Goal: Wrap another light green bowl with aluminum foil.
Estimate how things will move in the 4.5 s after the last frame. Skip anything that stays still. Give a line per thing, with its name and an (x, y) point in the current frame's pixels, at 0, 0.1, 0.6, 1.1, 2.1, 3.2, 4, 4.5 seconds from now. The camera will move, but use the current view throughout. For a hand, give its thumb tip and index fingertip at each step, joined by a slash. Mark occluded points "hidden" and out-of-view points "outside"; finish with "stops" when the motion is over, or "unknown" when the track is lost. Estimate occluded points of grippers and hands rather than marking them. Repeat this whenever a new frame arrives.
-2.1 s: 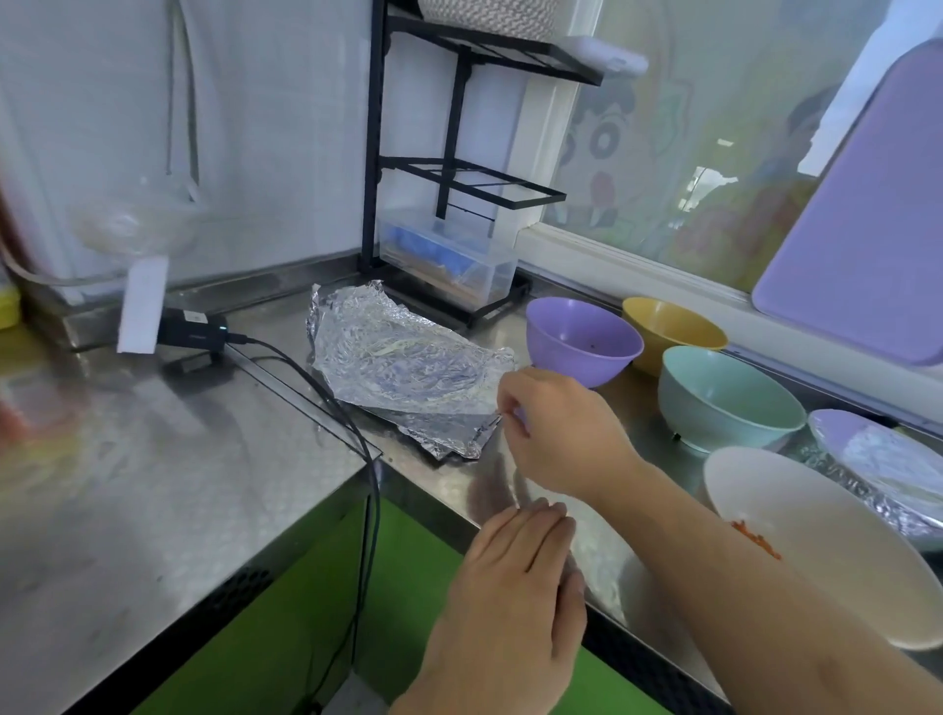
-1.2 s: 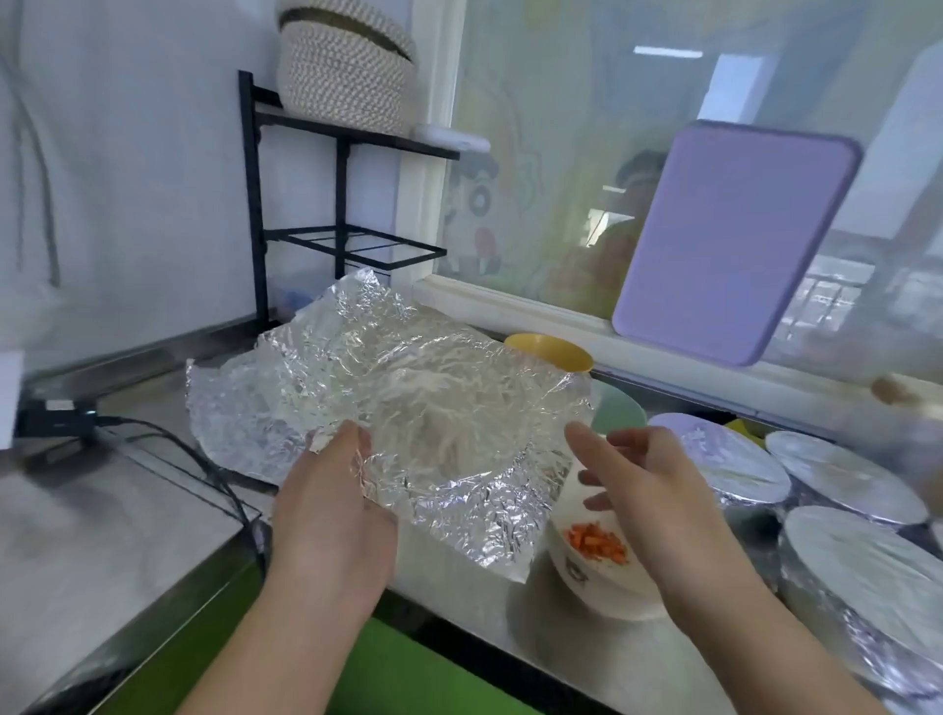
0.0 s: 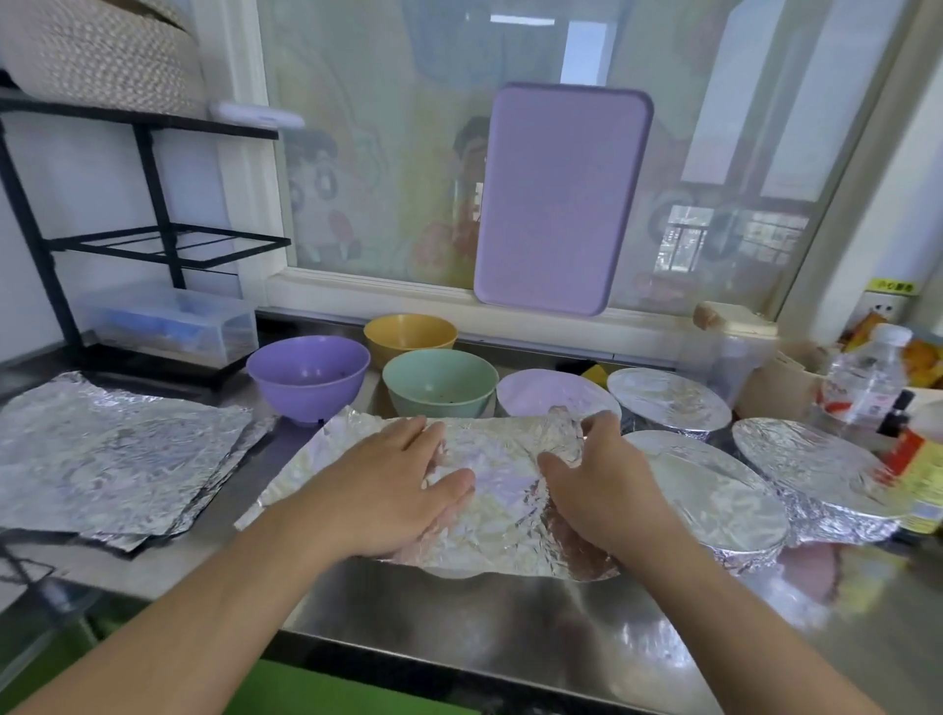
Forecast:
aluminum foil sheet: (469, 494) (471, 493) (453, 501) (452, 514) (452, 517) (440, 517) (455, 540) (449, 514)
left hand: (471, 468)/(448, 422) (471, 468)/(442, 410) (463, 461)/(440, 407) (442, 466)/(436, 415) (442, 472)/(424, 440) (487, 564)/(422, 431) (438, 442)/(441, 428) (450, 465)/(415, 424)
right hand: (544, 451)/(578, 443) (547, 447)/(575, 410) (475, 457)/(464, 439) (465, 458)/(452, 437) (468, 469)/(467, 466) (452, 462)/(457, 445) (440, 480)/(423, 424) (461, 466)/(463, 432)

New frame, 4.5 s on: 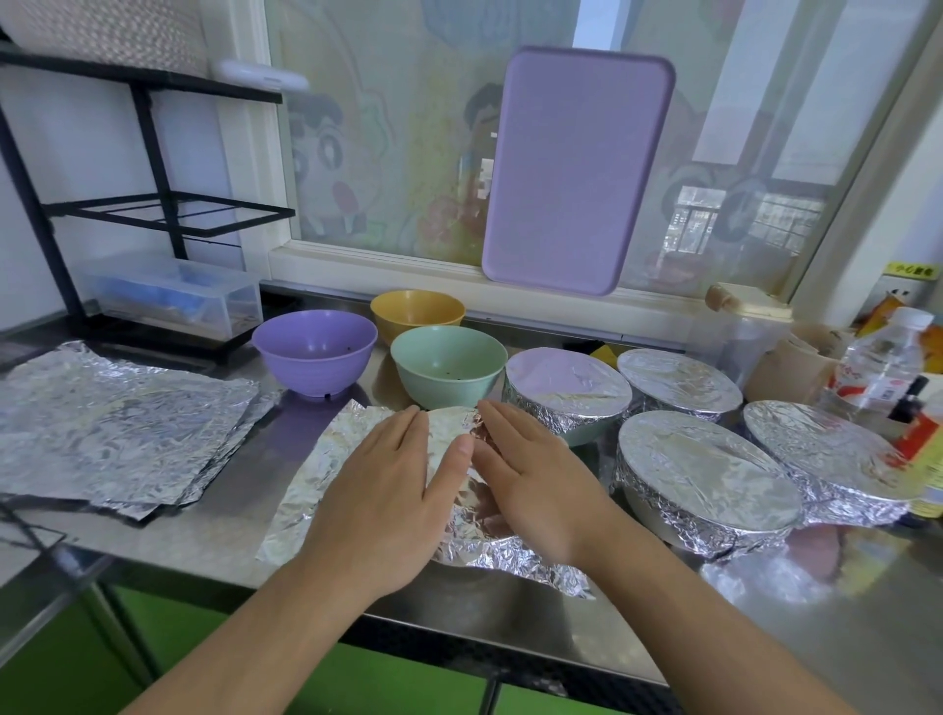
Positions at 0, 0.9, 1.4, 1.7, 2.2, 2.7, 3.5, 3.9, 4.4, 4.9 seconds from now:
aluminum foil sheet: (458, 489) (455, 477) (452, 478) (446, 471) (449, 465) (455, 465) (447, 466) (441, 471) (436, 476) (446, 486)
left hand: (464, 440)/(426, 399) (472, 521)/(412, 402) (463, 561)/(411, 411) (433, 547)/(397, 401) (493, 550)/(409, 434) (467, 558)/(415, 389) (487, 541)/(418, 391) (464, 554)/(438, 390) (449, 560)/(432, 418) (478, 580)/(428, 403)
right hand: (473, 441)/(473, 408) (455, 556)/(481, 405) (475, 555)/(500, 405) (459, 542)/(510, 404) (455, 563)/(516, 414) unknown

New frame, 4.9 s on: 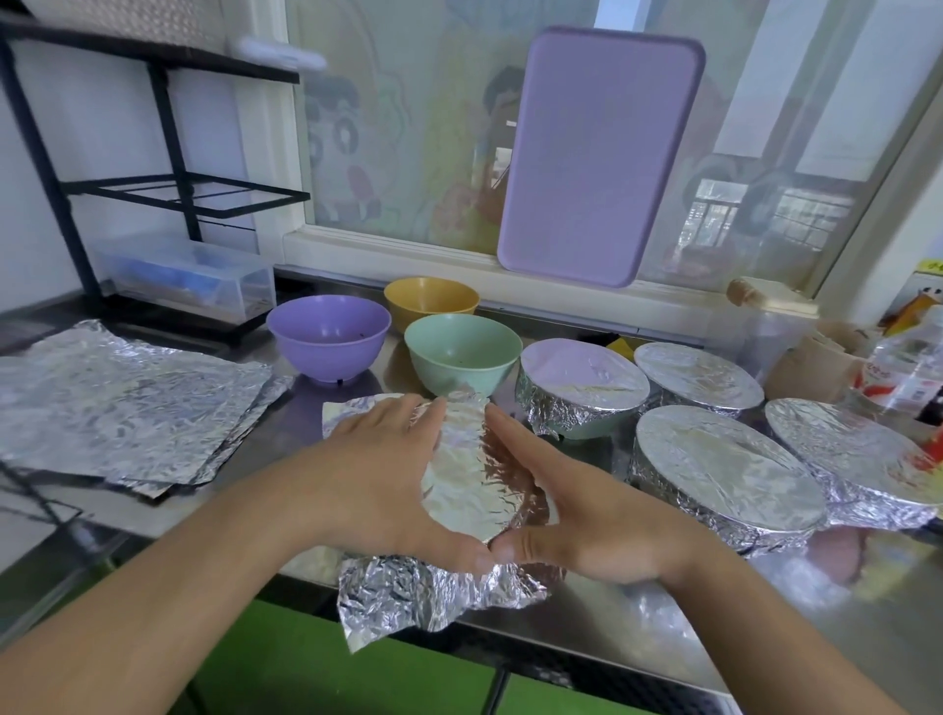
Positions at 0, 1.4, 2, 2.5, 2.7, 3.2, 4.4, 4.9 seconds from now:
aluminum foil sheet: (461, 475) (417, 466) (422, 463) (399, 454) (399, 452) stops
whitish bowl with chopped carrots: hidden hidden hidden (415, 523) (413, 528) hidden (404, 522) (389, 524)
left hand: (493, 570)/(444, 391) (397, 550)/(379, 449) (468, 563)/(376, 438) (406, 540)/(364, 415) (433, 480)/(346, 383) (425, 508)/(370, 443) (387, 506)/(376, 419) (416, 513)/(348, 377)
right hand: (491, 554)/(481, 408) (441, 519)/(477, 392) (436, 546)/(476, 384) (468, 480)/(449, 430) (451, 460)/(458, 393) (442, 497)/(447, 416) (460, 487)/(446, 425) (448, 502)/(477, 397)

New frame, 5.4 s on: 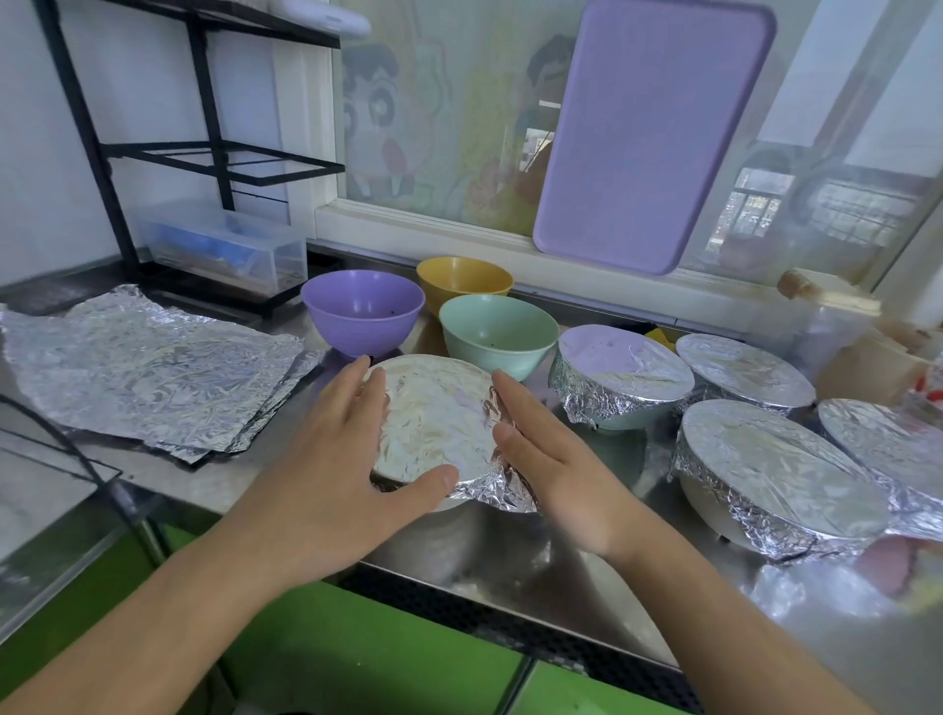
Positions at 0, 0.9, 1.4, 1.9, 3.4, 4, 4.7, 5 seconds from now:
aluminum foil sheet: (433, 419) (445, 421) (451, 422) (456, 424) (453, 422) (452, 423) (450, 425) (431, 419)
whitish bowl with chopped carrots: (439, 498) (418, 509) hidden hidden hidden hidden hidden hidden
left hand: (454, 469)/(376, 353) (484, 436)/(417, 349) (504, 486)/(429, 362) (504, 485)/(432, 367) (499, 489)/(439, 369) (493, 490)/(439, 364) (476, 516)/(446, 359) (456, 504)/(383, 349)
right hand: (494, 426)/(499, 372) (463, 495)/(498, 391) (500, 484)/(527, 471) (504, 482)/(527, 500) (511, 420)/(466, 407) (492, 437)/(463, 438) (501, 422)/(491, 451) (490, 443)/(480, 424)

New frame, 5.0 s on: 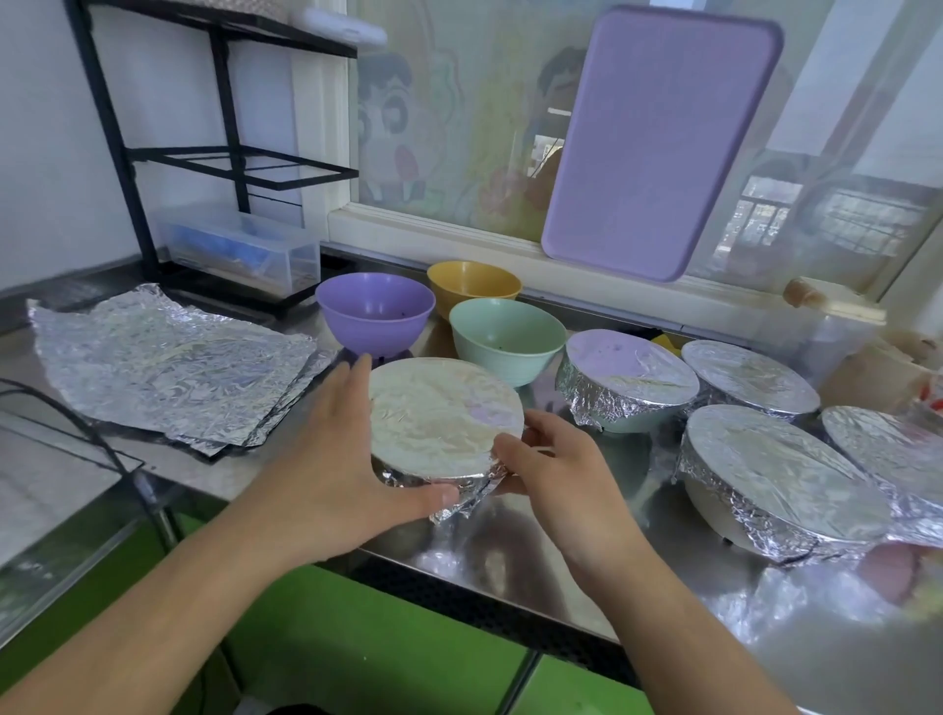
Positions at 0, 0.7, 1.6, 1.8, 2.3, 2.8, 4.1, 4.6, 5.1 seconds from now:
aluminum foil sheet: (442, 417) (428, 409) (434, 405) (432, 406) (437, 405) (451, 405) (464, 398) (445, 409) (451, 411)
whitish bowl with chopped carrots: hidden hidden hidden hidden hidden hidden (461, 470) (445, 484) (450, 482)
left hand: (466, 498)/(398, 349) (422, 480)/(425, 470) (421, 476)/(424, 463) (410, 467)/(416, 457) (399, 456)/(406, 449) (444, 475)/(430, 465) (452, 462)/(441, 462) (437, 475)/(425, 482) (436, 462)/(428, 455)
right hand: (499, 442)/(489, 423) (470, 471)/(469, 464) (452, 461)/(441, 461) (473, 462)/(464, 458) (480, 459)/(473, 459) (489, 458)/(482, 458) (481, 456)/(478, 457) (475, 466)/(467, 468) (530, 447)/(544, 402)

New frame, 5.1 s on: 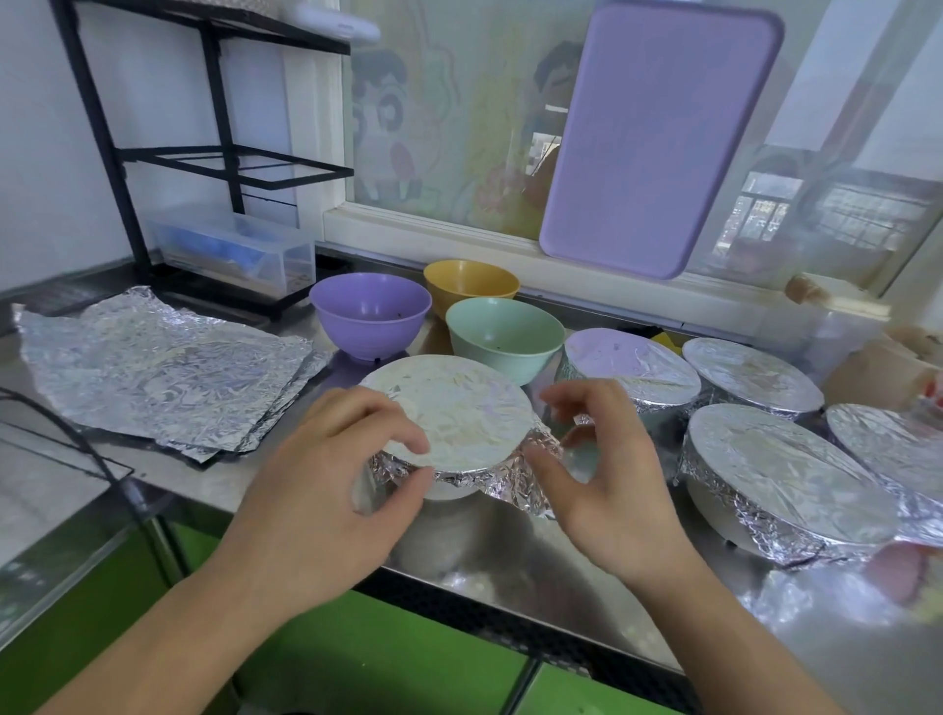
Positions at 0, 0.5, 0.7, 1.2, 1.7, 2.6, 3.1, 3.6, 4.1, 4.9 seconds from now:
whitish bowl with chopped carrots: (446, 488) hidden hidden hidden hidden hidden hidden hidden (421, 478) hidden
left hand: (431, 468)/(424, 460) (509, 464)/(426, 361) (507, 465)/(425, 352) (503, 464)/(419, 353) (500, 467)/(419, 354) (493, 486)/(417, 359) (487, 488)/(416, 357) (477, 489)/(371, 349) (453, 478)/(405, 343) (492, 462)/(470, 370)
right hand: (529, 450)/(543, 404) (519, 464)/(509, 445) (517, 458)/(534, 464) (507, 506)/(519, 508) (527, 405)/(494, 384) (522, 498)/(522, 488) (560, 485)/(532, 487) (518, 406)/(522, 375) (506, 457)/(516, 388) (549, 414)/(538, 383)

